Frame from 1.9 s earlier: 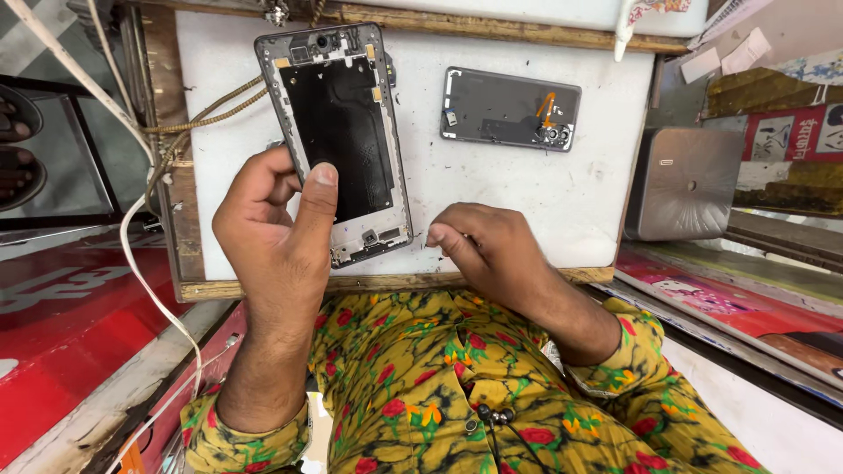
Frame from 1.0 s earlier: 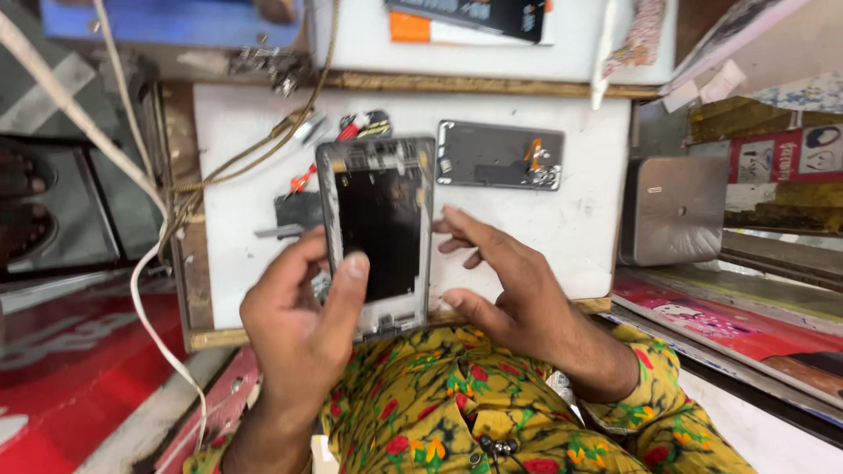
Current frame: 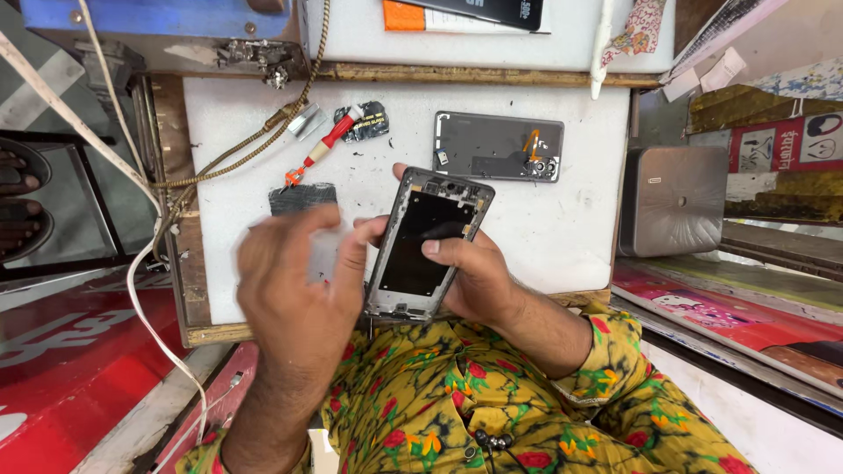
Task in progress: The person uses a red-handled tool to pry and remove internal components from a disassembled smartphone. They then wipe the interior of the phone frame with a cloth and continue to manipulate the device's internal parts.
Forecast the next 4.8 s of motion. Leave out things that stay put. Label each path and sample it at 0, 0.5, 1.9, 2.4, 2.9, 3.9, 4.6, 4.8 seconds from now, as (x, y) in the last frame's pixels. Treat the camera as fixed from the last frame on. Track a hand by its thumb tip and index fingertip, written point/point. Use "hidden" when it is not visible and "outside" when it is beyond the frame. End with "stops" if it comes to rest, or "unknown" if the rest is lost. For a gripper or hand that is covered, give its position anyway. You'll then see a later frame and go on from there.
open smartphone frame: (425, 246) (441, 262) (431, 279) (431, 291) (428, 261) (432, 254) (419, 263) (425, 254)
left hand: (371, 227)/(335, 211) (391, 187)/(329, 122) (350, 188)/(300, 129) (384, 218)/(326, 141) (374, 253)/(334, 199) (381, 248)/(377, 210) (374, 193)/(370, 204) (383, 212)/(378, 208)
right hand: (430, 251)/(398, 174) (440, 270)/(418, 180) (435, 287)/(401, 194) (430, 293)/(401, 203) (430, 269)/(405, 177) (444, 258)/(402, 206) (423, 273)/(408, 168) (434, 265)/(420, 160)

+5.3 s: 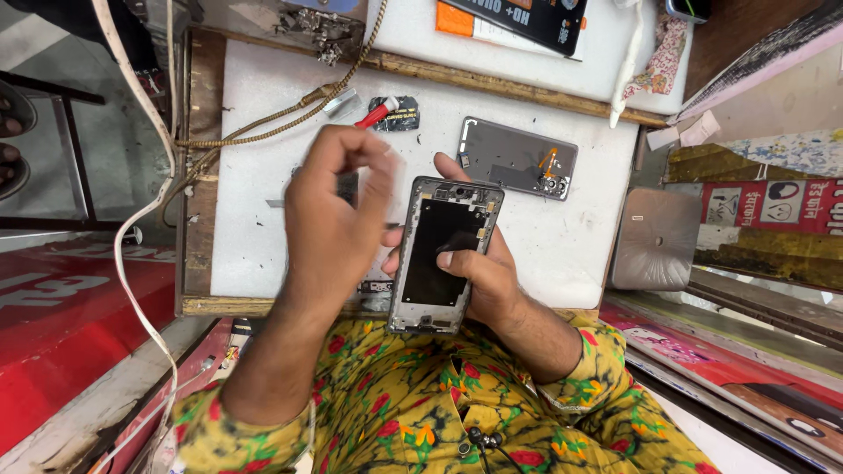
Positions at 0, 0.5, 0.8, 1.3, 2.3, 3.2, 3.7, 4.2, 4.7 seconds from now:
open smartphone frame: (444, 255) (447, 255) (450, 228) (433, 232) (423, 215) (511, 188) (516, 232) (496, 276) (459, 253)
left hand: (392, 167)/(384, 156) (392, 191)/(346, 122) (418, 269)/(400, 230) (407, 277)/(401, 256) (414, 274)/(404, 260) (344, 265)/(325, 242) (377, 284)/(366, 263) (364, 280)/(363, 258) (367, 288)/(365, 265)
right hand: (449, 266)/(438, 160) (454, 256)/(441, 149) (459, 236)/(472, 132) (521, 192)/(632, 76) (508, 238)/(567, 169) (493, 262)/(476, 243) (469, 284)/(473, 288) (447, 298)/(451, 296) (437, 304)/(431, 289)

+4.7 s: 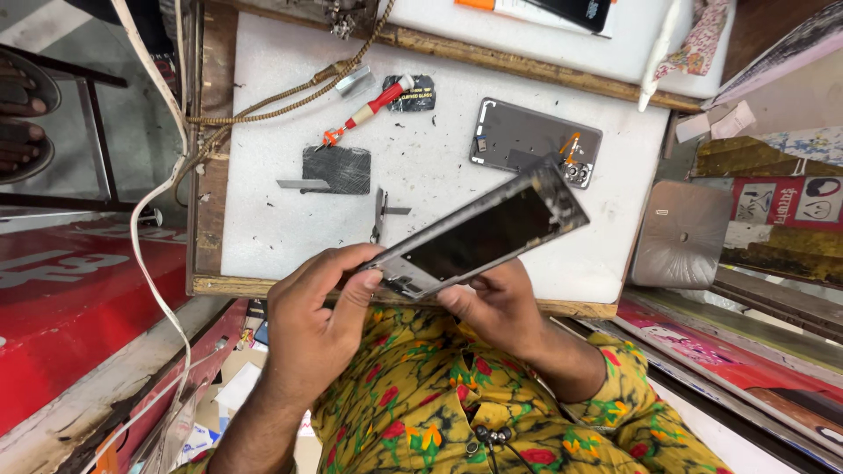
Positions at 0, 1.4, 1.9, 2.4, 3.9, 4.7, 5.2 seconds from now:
open smartphone frame: (474, 237) (492, 244) (495, 243) (494, 241) (489, 232) stops
thin metal blade: (303, 184) (321, 189) (351, 215) (381, 242) (426, 210) (428, 205) (416, 223)
black speaker module with film flap: (379, 215) (379, 215) (428, 225) (406, 232) (385, 204) stops
left hand: (377, 268)/(376, 245) (309, 198)/(305, 188) (406, 233)/(419, 201) (389, 237)/(383, 226) (420, 225)/(417, 205) (421, 220)/(421, 205) (408, 237)/(405, 219)
right hand: (449, 290)/(443, 274) (516, 232)/(507, 211) (520, 232)/(508, 217) (516, 221)/(507, 211) (455, 279)/(452, 211) stops

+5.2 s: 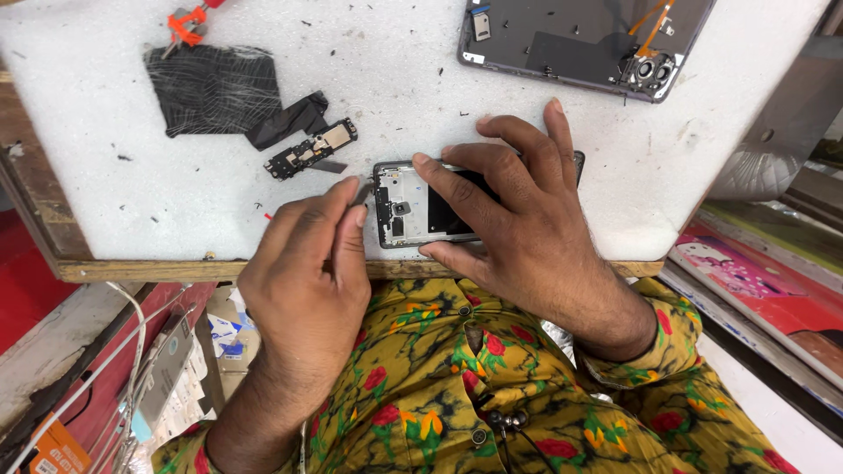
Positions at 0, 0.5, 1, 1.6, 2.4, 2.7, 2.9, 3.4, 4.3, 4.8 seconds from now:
open smartphone frame: (477, 200) (456, 212) (459, 213) (463, 216) (459, 216) (462, 217) (462, 213) (466, 221) (467, 209) (471, 202)
thin metal blade: (362, 192) (363, 198) (364, 203) (363, 204) (356, 205) (363, 200) (364, 194) (363, 186) (361, 170) (367, 157)
left hand: (354, 211)/(348, 185) (331, 249)/(316, 239) (373, 232)/(361, 223) (351, 218)/(342, 244) (346, 227)/(339, 226) (351, 230)/(350, 222) (356, 208)/(347, 235) (466, 378)/(475, 364) (352, 193)/(346, 168) (361, 183)/(353, 156)
right hand: (429, 261)/(420, 169) (426, 260)/(410, 185) (423, 264)/(405, 192) (425, 266)/(406, 192) (423, 267)/(406, 193) (424, 269)/(408, 193) (423, 268)/(406, 191) (518, 214)/(495, 199) (407, 270)/(392, 235) (406, 271)/(395, 234)

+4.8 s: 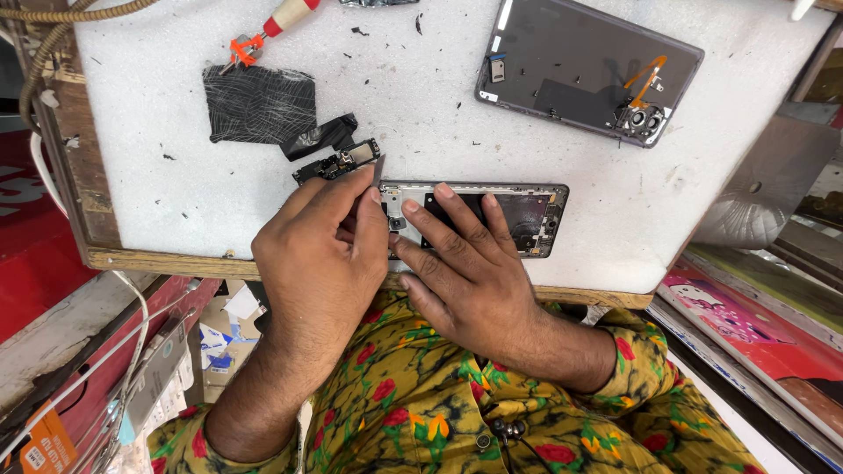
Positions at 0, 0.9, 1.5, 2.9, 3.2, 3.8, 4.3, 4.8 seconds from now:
thin metal blade: (378, 172) (378, 167) (378, 161) hidden hidden (370, 195) hidden hidden
left hand: (371, 195)/(365, 170) (371, 188)/(371, 163) (371, 182)/(371, 162) (369, 217)/(363, 187) (370, 213)/(367, 184) (370, 200)/(361, 170) (368, 210)/(362, 195) (368, 208)/(365, 195)

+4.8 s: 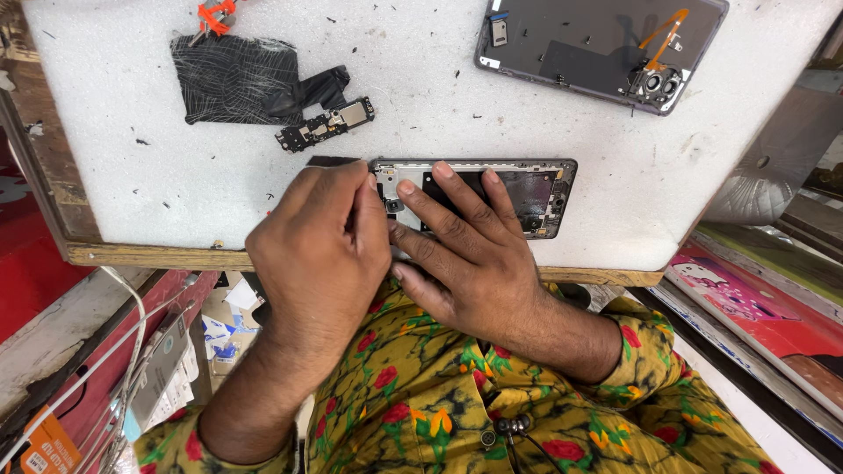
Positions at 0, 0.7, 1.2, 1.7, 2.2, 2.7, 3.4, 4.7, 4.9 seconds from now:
thin metal blade: hidden (368, 177) (337, 182) hidden hidden hidden hidden hidden hidden
left hand: (365, 182)/(362, 168) (365, 183)/(365, 164) (347, 210)/(336, 191) (355, 185)/(359, 146) (359, 176)/(363, 142) (375, 187)/(371, 145) (367, 189)/(378, 159) (371, 187)/(368, 161) (359, 178)/(358, 154)
right hand: (401, 267)/(397, 230) (404, 263)/(393, 232) (388, 243)/(385, 171) (384, 242)/(383, 171) unknown

